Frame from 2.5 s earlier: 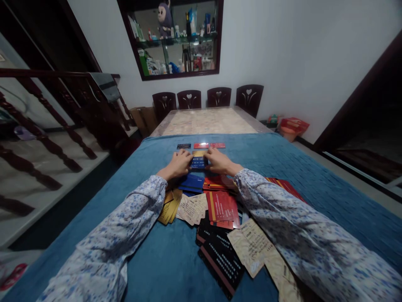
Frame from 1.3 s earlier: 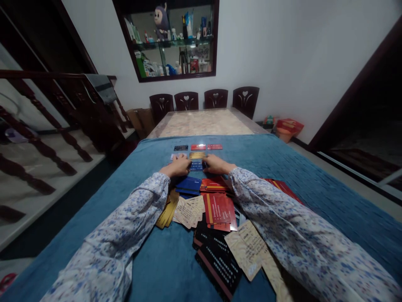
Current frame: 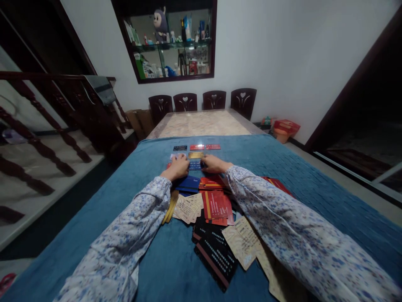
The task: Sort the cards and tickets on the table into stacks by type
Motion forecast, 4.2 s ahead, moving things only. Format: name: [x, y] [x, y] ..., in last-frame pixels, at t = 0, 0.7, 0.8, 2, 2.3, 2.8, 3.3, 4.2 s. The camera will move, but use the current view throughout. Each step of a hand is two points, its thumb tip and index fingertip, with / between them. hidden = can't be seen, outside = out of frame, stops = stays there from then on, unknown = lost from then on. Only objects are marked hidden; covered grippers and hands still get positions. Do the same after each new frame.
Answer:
left hand: [186, 170]/[189, 168] [194, 174]/[196, 173] [198, 175]/[201, 173] [210, 188]/[210, 189] [209, 189]/[208, 191] [209, 188]/[208, 191] [208, 182]/[210, 187] [202, 177]/[212, 172]
right hand: [204, 171]/[202, 166] [215, 170]/[214, 172] [218, 172]/[217, 174] [225, 187]/[222, 188] [226, 187]/[224, 189] [227, 186]/[223, 189] [227, 181]/[225, 185] [225, 174]/[218, 172]

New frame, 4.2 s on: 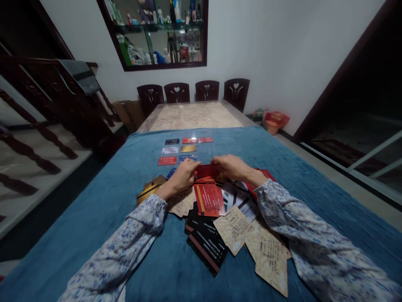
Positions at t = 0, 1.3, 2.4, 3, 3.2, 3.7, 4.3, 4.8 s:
red-orange card: [207, 170] [203, 166] [201, 164] [180, 159] [174, 159] [167, 160] stops
left hand: [194, 171]/[203, 165] [191, 170]/[201, 162] [189, 167]/[194, 155] [168, 166]/[176, 155] [163, 166]/[170, 157] [159, 167]/[165, 161] [159, 167]/[164, 163] [158, 167]/[162, 164]
right hand: [216, 167]/[210, 165] [214, 172]/[208, 161] [210, 168]/[206, 159] [190, 166]/[187, 156] [184, 165]/[182, 157] [177, 163]/[176, 158] stops

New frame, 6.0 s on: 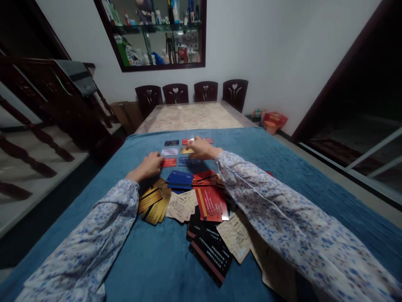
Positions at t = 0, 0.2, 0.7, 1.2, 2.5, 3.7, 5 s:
silver card: hidden hidden [234, 176] [234, 176] [226, 171] [217, 167] [218, 163]
right hand: [190, 156]/[186, 151] [199, 154]/[195, 150] [219, 158]/[215, 156] [238, 169]/[233, 167] [227, 170]/[224, 169] [229, 167]/[223, 167] [230, 164]/[224, 160]

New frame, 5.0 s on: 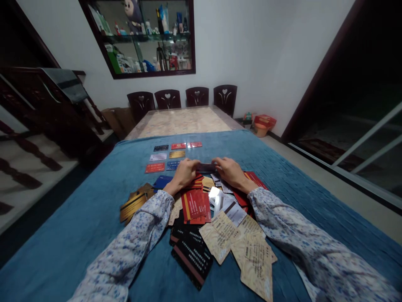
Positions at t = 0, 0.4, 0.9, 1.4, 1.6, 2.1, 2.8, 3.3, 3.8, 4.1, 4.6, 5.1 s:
silver card: [205, 167] [206, 165] [206, 164] [207, 164] [206, 165] [204, 167] [180, 164] [159, 160] [152, 155] stops
left hand: [194, 168]/[201, 166] [192, 166]/[199, 161] [193, 166]/[199, 159] [196, 171]/[201, 160] [196, 171]/[200, 160] [197, 175]/[199, 166] [173, 172]/[176, 164] [157, 168]/[159, 161] [150, 163]/[153, 158] [151, 162]/[154, 158] stops
right hand: [217, 167]/[212, 164] [215, 169]/[211, 161] [215, 168]/[212, 159] [214, 169]/[212, 159] [214, 171]/[212, 160] [214, 173]/[210, 163] [191, 170]/[189, 162] [173, 165]/[173, 159] [165, 161]/[166, 156] [166, 161]/[167, 157] stops

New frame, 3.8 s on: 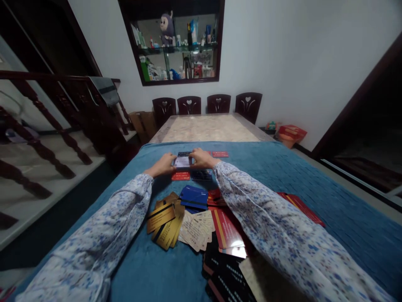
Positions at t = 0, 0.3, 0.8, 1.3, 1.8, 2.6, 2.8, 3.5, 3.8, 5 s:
red-orange card: [214, 193] [214, 193] [214, 193] [214, 193] [214, 193] [214, 193] [214, 193] [220, 190] [221, 191] [220, 185]
left hand: [174, 168]/[177, 163] [174, 167]/[177, 163] [175, 168]/[177, 166] [174, 168]/[177, 166] [174, 167]/[176, 164] [189, 175]/[191, 175] [198, 182]/[199, 182] [217, 200]/[213, 202] [219, 202]/[214, 204] [211, 186]/[218, 187]
right hand: [190, 167]/[190, 162] [190, 167]/[190, 163] [191, 167]/[191, 164] [191, 167]/[191, 165] [193, 164]/[193, 161] [223, 174]/[221, 177] [229, 182]/[225, 182] [235, 195]/[224, 191] [235, 196]/[225, 193] [233, 183]/[226, 184]

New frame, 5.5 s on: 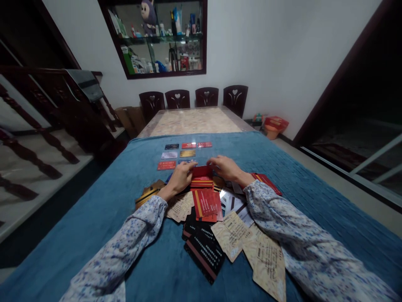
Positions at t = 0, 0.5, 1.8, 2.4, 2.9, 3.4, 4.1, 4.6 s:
red-orange card: [201, 171] [201, 170] [201, 165] [200, 165] [192, 165] [176, 163] [166, 164] [166, 165]
left hand: [190, 172]/[198, 165] [190, 172]/[197, 166] [190, 173]/[194, 160] [189, 173]/[193, 163] [181, 172]/[185, 165] [164, 170]/[170, 163] [157, 170]/[161, 164] unknown
right hand: [211, 166]/[207, 165] [211, 168]/[208, 163] [211, 170]/[207, 161] [209, 172]/[205, 161] [203, 171]/[200, 165] [186, 169]/[185, 162] [174, 169]/[175, 162] [174, 170]/[175, 164]

